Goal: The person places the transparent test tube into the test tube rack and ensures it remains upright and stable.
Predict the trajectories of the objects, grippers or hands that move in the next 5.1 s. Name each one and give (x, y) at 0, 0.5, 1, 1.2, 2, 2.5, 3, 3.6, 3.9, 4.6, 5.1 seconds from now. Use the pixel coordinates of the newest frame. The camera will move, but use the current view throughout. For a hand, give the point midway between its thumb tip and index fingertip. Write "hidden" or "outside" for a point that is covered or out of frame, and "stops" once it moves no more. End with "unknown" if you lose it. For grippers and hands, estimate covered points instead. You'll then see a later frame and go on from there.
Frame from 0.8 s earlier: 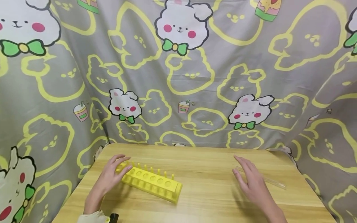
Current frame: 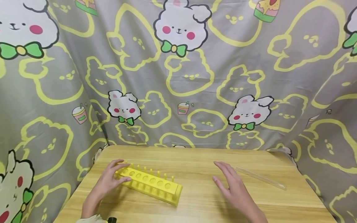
right hand: (215, 171) (204, 172) (194, 174) (190, 177) (175, 181) (167, 185) (163, 189) (164, 188) (164, 188) (165, 188) (169, 187)

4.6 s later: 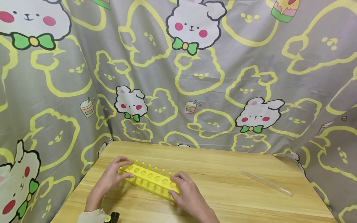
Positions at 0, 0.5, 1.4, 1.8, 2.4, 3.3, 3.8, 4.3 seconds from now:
yellow test tube rack: (151, 179) (153, 178) (160, 177) (164, 176) (171, 175) (178, 174) (182, 171) (185, 171)
left hand: (132, 171) (135, 170) (140, 170) (143, 170) (148, 170) (154, 170) (159, 168) (162, 166)
right hand: (169, 187) (173, 186) (181, 182) (186, 180) (194, 178) (200, 176) (204, 174) (207, 172)

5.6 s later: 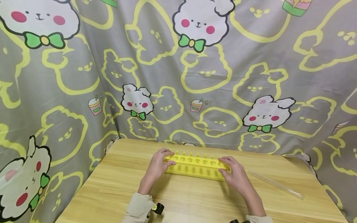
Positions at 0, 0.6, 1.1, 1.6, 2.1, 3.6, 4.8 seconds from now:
right hand: (220, 166) (221, 165) (222, 165) (232, 161) (245, 162) (263, 175) (266, 179)

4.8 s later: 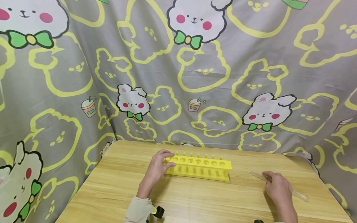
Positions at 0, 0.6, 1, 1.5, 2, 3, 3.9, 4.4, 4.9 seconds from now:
transparent test tube: (278, 186) (279, 186) (279, 186) (278, 184) (271, 175) (267, 170) (265, 167) (264, 165) (263, 163)
right hand: (268, 179) (268, 179) (269, 178) (269, 175) (267, 169) (265, 163) (266, 159) (264, 156) (266, 155)

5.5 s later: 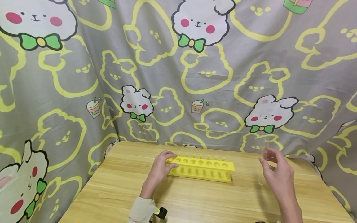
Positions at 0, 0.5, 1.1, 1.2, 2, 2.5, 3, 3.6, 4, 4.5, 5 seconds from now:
transparent test tube: (263, 162) (260, 160) (260, 160) (259, 159) (253, 154) (249, 153) (245, 151) (242, 149) (240, 148) (238, 145) (235, 145)
right hand: (266, 155) (262, 154) (262, 153) (262, 152) (255, 148) (250, 146) (247, 144) (246, 143) (244, 142) (241, 140) (239, 139)

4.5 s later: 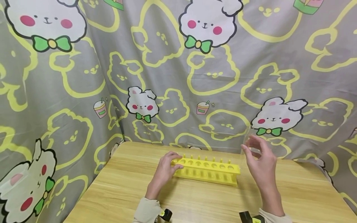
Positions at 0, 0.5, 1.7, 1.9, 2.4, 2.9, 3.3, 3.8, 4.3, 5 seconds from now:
transparent test tube: (244, 148) (242, 148) (239, 148) (238, 149) (235, 149) (229, 150) (228, 150) (226, 150) stops
right hand: (248, 143) (246, 142) (242, 143) (241, 143) (237, 143) (231, 144) (229, 144) (227, 144) (226, 143) (224, 143)

